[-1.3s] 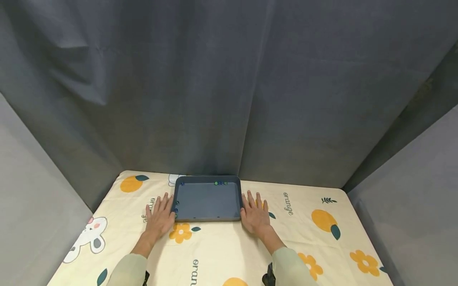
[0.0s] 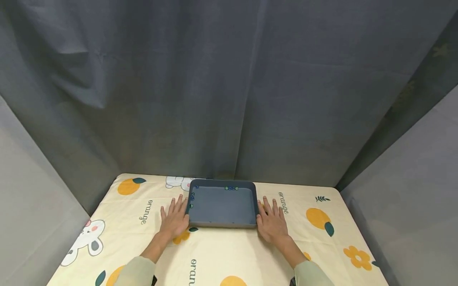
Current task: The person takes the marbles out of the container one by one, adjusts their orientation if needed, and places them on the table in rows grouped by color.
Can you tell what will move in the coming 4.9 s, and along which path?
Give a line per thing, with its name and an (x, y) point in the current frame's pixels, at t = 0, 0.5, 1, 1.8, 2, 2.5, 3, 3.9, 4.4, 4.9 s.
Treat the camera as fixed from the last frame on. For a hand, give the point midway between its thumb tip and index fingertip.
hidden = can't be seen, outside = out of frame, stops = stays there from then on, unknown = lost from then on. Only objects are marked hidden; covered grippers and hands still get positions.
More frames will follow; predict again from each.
dark gray rectangular tray: (222, 204) (232, 206) (240, 211) stops
right hand: (265, 206) (274, 210) unknown

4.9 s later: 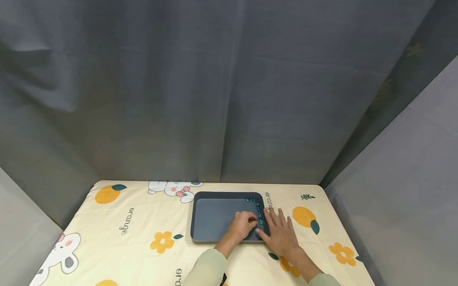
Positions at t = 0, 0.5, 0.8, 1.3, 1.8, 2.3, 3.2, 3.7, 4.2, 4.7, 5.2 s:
green glass marble: (261, 227) hidden hidden hidden (259, 221) (256, 242) (249, 256) stops
left hand: (263, 219) (267, 220) (268, 220) (267, 220) (265, 218) (263, 240) (256, 254) (256, 255) (257, 249) (260, 230) (258, 218)

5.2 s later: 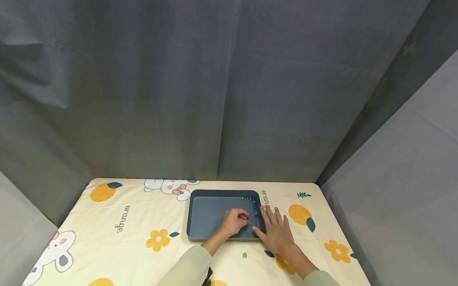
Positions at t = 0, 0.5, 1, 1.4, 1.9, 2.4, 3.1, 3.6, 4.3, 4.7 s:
green glass marble: (255, 212) (255, 212) hidden hidden hidden (251, 217) (237, 246) (233, 254) stops
left hand: (254, 216) (259, 210) (262, 209) (262, 210) (262, 210) (258, 215) (245, 244) (240, 251) stops

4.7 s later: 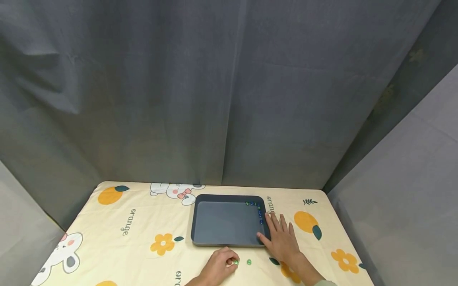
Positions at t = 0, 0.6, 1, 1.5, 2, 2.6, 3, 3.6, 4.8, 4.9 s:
green glass marble: (258, 207) (258, 207) (258, 207) (258, 207) (258, 207) hidden hidden hidden (256, 210) (252, 215)
left hand: (244, 260) (252, 244) (256, 221) (258, 212) (260, 209) (264, 206) (265, 206) (265, 206) (262, 208) (260, 211)

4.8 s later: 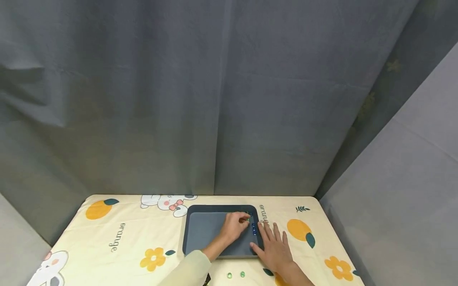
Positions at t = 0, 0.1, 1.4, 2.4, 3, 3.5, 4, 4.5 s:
green glass marble: (249, 219) (245, 224) (220, 273) (218, 277) stops
left hand: (255, 216) (253, 220) (229, 270) (227, 274) (229, 269) (239, 238) (243, 223) (247, 214)

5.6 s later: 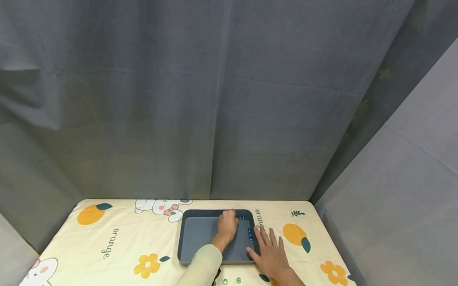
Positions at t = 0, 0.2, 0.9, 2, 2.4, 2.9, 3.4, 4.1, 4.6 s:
green glass marble: (236, 218) (236, 219) (227, 233) (202, 281) (202, 284) (202, 285) (202, 285) (202, 284) hidden
left hand: (242, 217) (241, 219) (236, 231) (212, 278) (210, 281) (211, 281) (215, 270) (241, 230) (246, 220)

